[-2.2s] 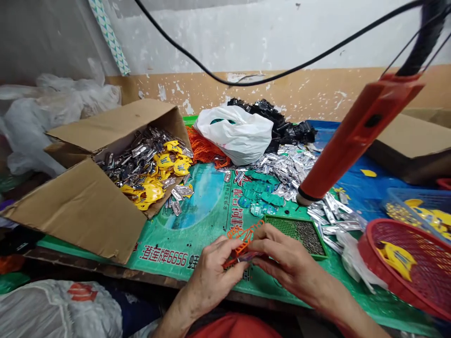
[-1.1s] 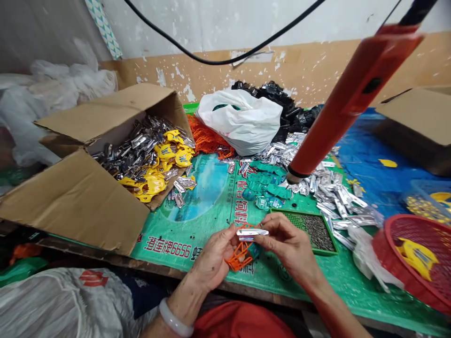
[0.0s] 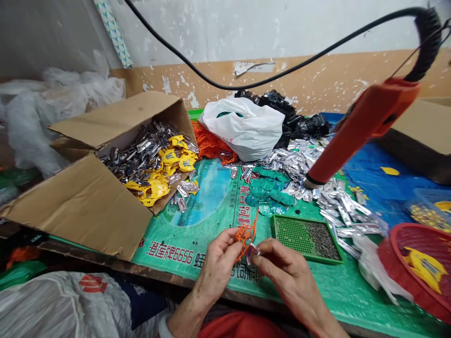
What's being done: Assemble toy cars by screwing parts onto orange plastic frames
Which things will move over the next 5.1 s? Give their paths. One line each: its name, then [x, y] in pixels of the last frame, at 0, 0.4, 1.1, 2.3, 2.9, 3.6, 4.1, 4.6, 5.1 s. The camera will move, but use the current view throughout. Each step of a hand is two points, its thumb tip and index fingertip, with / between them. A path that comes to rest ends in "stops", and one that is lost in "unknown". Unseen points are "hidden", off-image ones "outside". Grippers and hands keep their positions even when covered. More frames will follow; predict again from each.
orange plastic toy car frame: [245, 236] [246, 234] [261, 243] [269, 260] [269, 260] [267, 261] [267, 260] [263, 261] [266, 266]
silver toy car side panel: [252, 253] [257, 249] [260, 268] [271, 289] [271, 289] [268, 286] [267, 285] [264, 284] [268, 292]
left hand: [244, 241]/[249, 233] [247, 242]/[249, 232] [262, 280]/[271, 254] [271, 303]/[275, 287] [263, 290]/[274, 288] [262, 287]/[265, 282] [254, 281]/[261, 276] [253, 279]/[262, 286] [261, 286]/[264, 291]
right hand: [252, 255]/[254, 266] [255, 252]/[252, 255] [273, 267]/[269, 266] [289, 287]/[279, 290] [286, 285]/[275, 287] [284, 282]/[272, 280] [288, 289]/[276, 282] [284, 287]/[270, 280] [284, 289]/[273, 286]

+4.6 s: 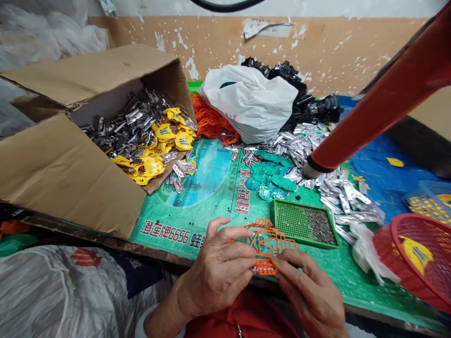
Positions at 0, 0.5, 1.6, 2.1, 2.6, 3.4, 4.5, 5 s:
orange plastic toy car frame: [264, 244] [266, 249] [252, 251] [253, 247] [251, 249] [252, 251] [255, 256] [253, 256]
silver toy car side panel: [264, 267] [267, 274] [256, 271] [255, 240] [257, 236] [257, 236] [262, 239] [262, 239]
red-orange electric screwdriver: [384, 94] [384, 94] [384, 94] [384, 94] [401, 136] [384, 169] outside [420, 188]
left hand: [253, 262]/[262, 269] [260, 269]/[262, 273] [258, 271]/[260, 288] [260, 242]/[251, 260] [262, 239]/[253, 253] [266, 240]/[261, 242] [269, 244]/[263, 246] [267, 245]/[263, 246]
right hand: [282, 270]/[269, 262] [283, 272]/[272, 268] [261, 272]/[264, 276] [360, 166]/[410, 128] [312, 167]/[325, 169] [306, 185]/[322, 168] [357, 196]/[383, 154] [316, 206]/[342, 162]

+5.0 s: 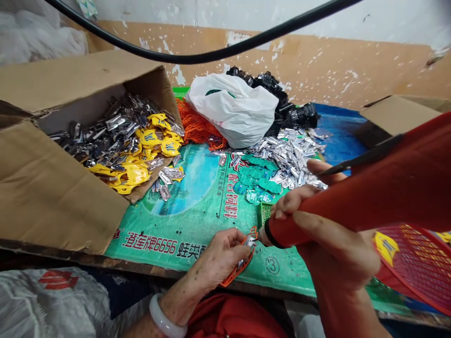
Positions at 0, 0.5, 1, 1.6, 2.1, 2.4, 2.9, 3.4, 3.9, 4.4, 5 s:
orange plastic toy car frame: [240, 262] [240, 263] [245, 263] [242, 259] [244, 258] [244, 258] [248, 237] [250, 246] [246, 247] [249, 252] [255, 254]
silver toy car side panel: [249, 243] [249, 244] [251, 245] [247, 244] [248, 243] [248, 243] [248, 243] [251, 258] [245, 242] [248, 244] [254, 248]
red-orange electric screwdriver: [366, 192] [361, 193] [372, 209] [397, 189] [354, 183] [355, 183] [353, 184] [397, 178] [365, 210] [349, 216] [368, 215]
left hand: [254, 250]/[250, 251] [254, 250]/[251, 252] [257, 255]/[258, 256] [254, 248]/[251, 252] [257, 245]/[253, 251] [256, 246]/[254, 251] [255, 247]/[256, 252] [252, 272]/[252, 271] [249, 252]/[249, 265] [251, 251]/[247, 269] [257, 254]/[251, 274]
right hand: [291, 210]/[312, 168] [283, 211]/[305, 167] [275, 224]/[294, 190] [305, 199]/[322, 189] [293, 192]/[301, 195] [291, 194]/[301, 198] [289, 195]/[300, 194] [315, 189]/[325, 191] [363, 198]/[369, 150] [320, 229]/[330, 163] [325, 229]/[337, 165]

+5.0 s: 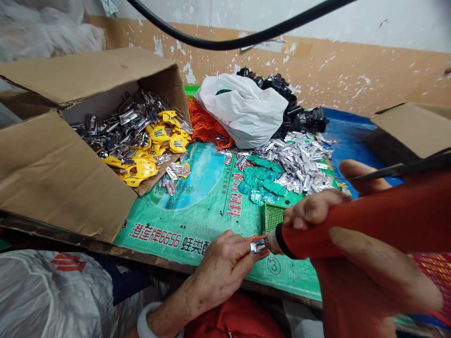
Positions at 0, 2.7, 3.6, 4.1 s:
orange plastic toy car frame: [258, 252] [241, 229] [182, 211] [166, 209]
red-orange electric screwdriver: [377, 218] [382, 92] stops
left hand: [260, 252]/[253, 271] [232, 240]/[243, 218] [174, 214]/[179, 206] [161, 211]/[166, 205]
right hand: [335, 226]/[349, 167] [245, 231]/[236, 228] [206, 197]/[193, 180] [183, 176]/[186, 170]

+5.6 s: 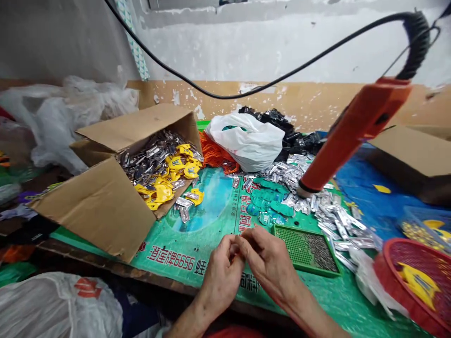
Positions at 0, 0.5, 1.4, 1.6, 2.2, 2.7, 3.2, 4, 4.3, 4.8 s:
orange plastic toy car frame: [240, 248] [246, 249] [241, 255] [240, 254] [258, 250] [274, 262] [277, 270] [272, 270] [268, 267] [265, 267]
silver toy car side panel: hidden hidden hidden hidden [249, 239] [265, 240] [262, 248] [278, 249] [274, 246] [262, 246]
silver toy car side panel: hidden [260, 239] [250, 248] [243, 250] [264, 264] [271, 286] [278, 298] [276, 294] [273, 292] [271, 289]
left hand: [247, 251]/[250, 245] [250, 247]/[247, 246] [244, 254]/[244, 250] [243, 252]/[245, 250] [260, 274]/[262, 265] [260, 284]/[278, 285] [261, 292]/[281, 301] [252, 279]/[265, 291] [255, 279]/[267, 292] [256, 281]/[267, 283]
right hand: [240, 239]/[240, 248] [260, 245]/[257, 231] [254, 252]/[247, 247] [248, 252]/[236, 248] [271, 265]/[269, 260] [292, 290]/[283, 280] [292, 296]/[285, 287] [292, 294]/[282, 289] [288, 291]/[278, 286] [283, 292]/[274, 285]

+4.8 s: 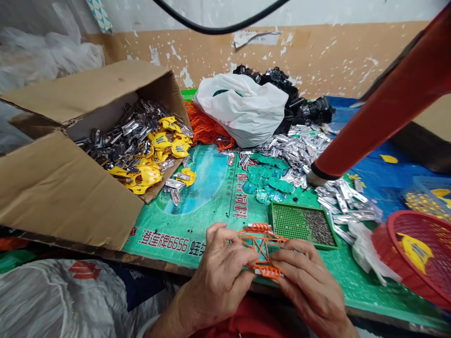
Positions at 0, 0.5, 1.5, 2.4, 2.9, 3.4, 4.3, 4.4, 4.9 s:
orange plastic toy car frame: [261, 249] [247, 248] [248, 246] [246, 246] [248, 245] [255, 244] [256, 251] stops
silver toy car side panel: [266, 271] [252, 260] [246, 237] [246, 237] [248, 236] [253, 237] [257, 241] stops
red-orange electric screwdriver: [386, 101] [386, 101] [406, 81] [369, 172] [359, 173] [406, 163] [381, 176] [378, 177] [375, 180]
left hand: [250, 264]/[262, 266] [244, 259]/[250, 270] [251, 240]/[247, 252] [251, 236]/[246, 246] [253, 237]/[246, 246] [255, 239]/[251, 246] [260, 243]/[255, 248] stops
right hand: [279, 273]/[270, 267] [259, 267]/[263, 272] [349, 129]/[368, 97] [292, 191]/[302, 195] [289, 193]/[301, 187] [311, 187]/[324, 180] [288, 211]/[299, 206] [287, 210]/[300, 212] [283, 213]/[297, 217]

